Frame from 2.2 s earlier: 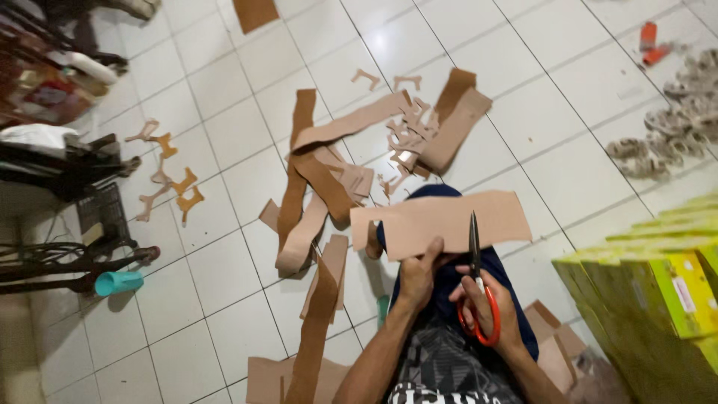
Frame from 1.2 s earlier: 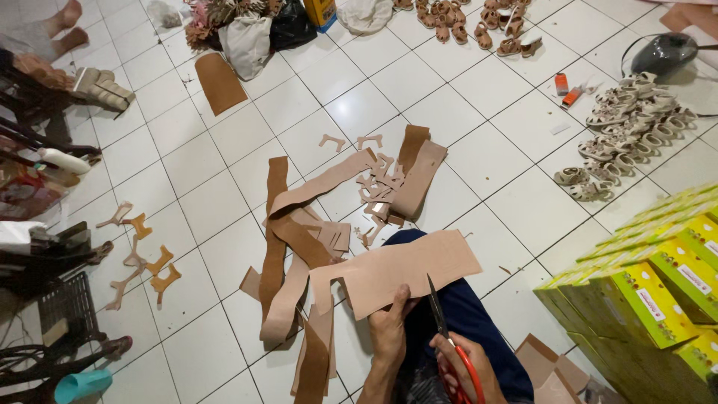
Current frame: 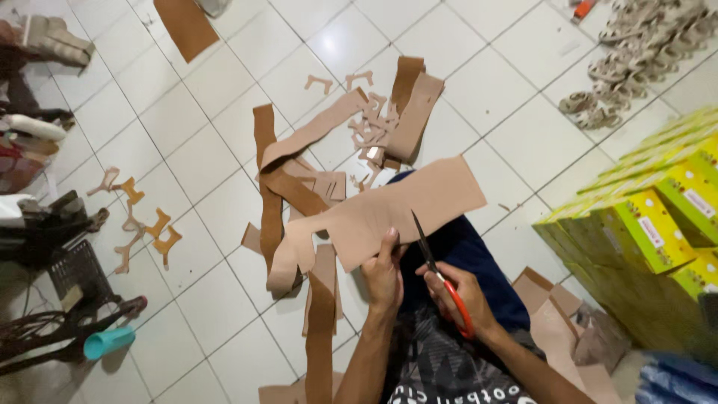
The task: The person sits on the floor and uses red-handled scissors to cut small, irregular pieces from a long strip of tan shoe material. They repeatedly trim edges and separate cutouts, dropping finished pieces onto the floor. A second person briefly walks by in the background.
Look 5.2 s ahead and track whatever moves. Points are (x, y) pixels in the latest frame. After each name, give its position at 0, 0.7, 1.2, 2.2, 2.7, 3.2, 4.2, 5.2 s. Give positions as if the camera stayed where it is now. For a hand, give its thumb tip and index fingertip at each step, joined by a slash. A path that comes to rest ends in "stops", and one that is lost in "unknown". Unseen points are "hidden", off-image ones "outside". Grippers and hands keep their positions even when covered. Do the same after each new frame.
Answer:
notched tan strip of shoe material: (398, 211) (390, 222) stops
left hand: (390, 232)/(388, 223) (389, 242)/(386, 232) (392, 239)/(389, 229) (392, 245)/(394, 235) (397, 244)/(395, 234) (395, 243)/(393, 233) (394, 240)/(388, 229) (395, 246)/(388, 234)
right hand: (428, 273)/(421, 276) (425, 277)/(416, 283) (429, 275)/(417, 285) (431, 275)/(421, 287) (424, 282)/(427, 295) (423, 280)/(420, 290) (431, 275)/(415, 277) (420, 275)/(425, 294)

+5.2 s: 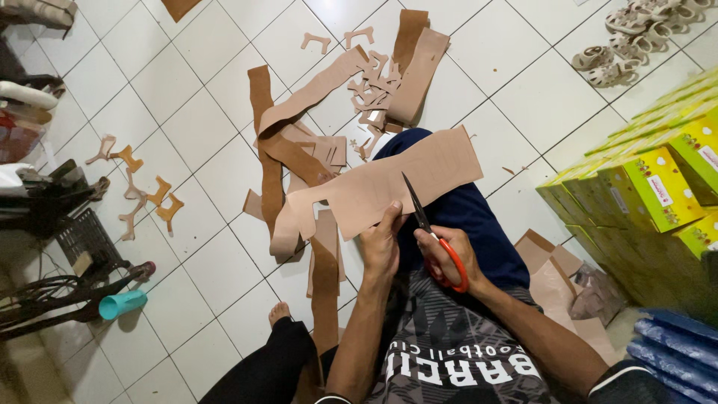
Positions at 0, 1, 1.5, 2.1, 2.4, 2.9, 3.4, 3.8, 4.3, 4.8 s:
red-handled scissors: (431, 233) (462, 207) (481, 192) (450, 218) (444, 223) (441, 232) stops
notched tan strip of shoe material: (395, 183) (403, 158) (439, 109) (439, 135) (441, 149) (433, 161) (440, 173) (445, 172) (446, 171) (438, 165)
left hand: (395, 205)/(389, 193) (412, 189)/(411, 199) (433, 145)/(424, 125) (408, 167)/(398, 141) (408, 182)/(398, 153) (395, 186)/(391, 165) (399, 193)/(398, 178) (401, 197)/(401, 184) (404, 200)/(405, 187) (405, 205)/(406, 194)
right hand: (421, 233)/(425, 252) (457, 208)/(444, 223) (466, 193)/(474, 194) (451, 214)/(433, 226) (438, 221)/(427, 232) (428, 235)/(432, 247) (430, 236)/(432, 250) (429, 237)/(431, 252) (432, 238)/(422, 245) (431, 239)/(424, 245)

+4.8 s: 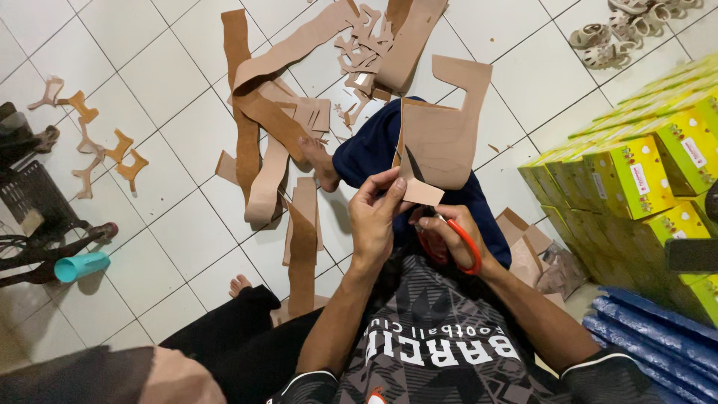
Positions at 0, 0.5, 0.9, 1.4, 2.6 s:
notched tan strip of shoe material: (438, 140) (434, 140) (445, 139) (440, 146) (441, 160)
left hand: (399, 183)/(400, 170) (409, 176)/(401, 157) (413, 179)/(410, 152) (415, 181)/(406, 152) (403, 178)/(404, 161)
right hand: (424, 221)/(415, 226) (430, 224)/(422, 229) (429, 219)/(429, 233) (430, 227)/(426, 236) (427, 224)/(413, 221)

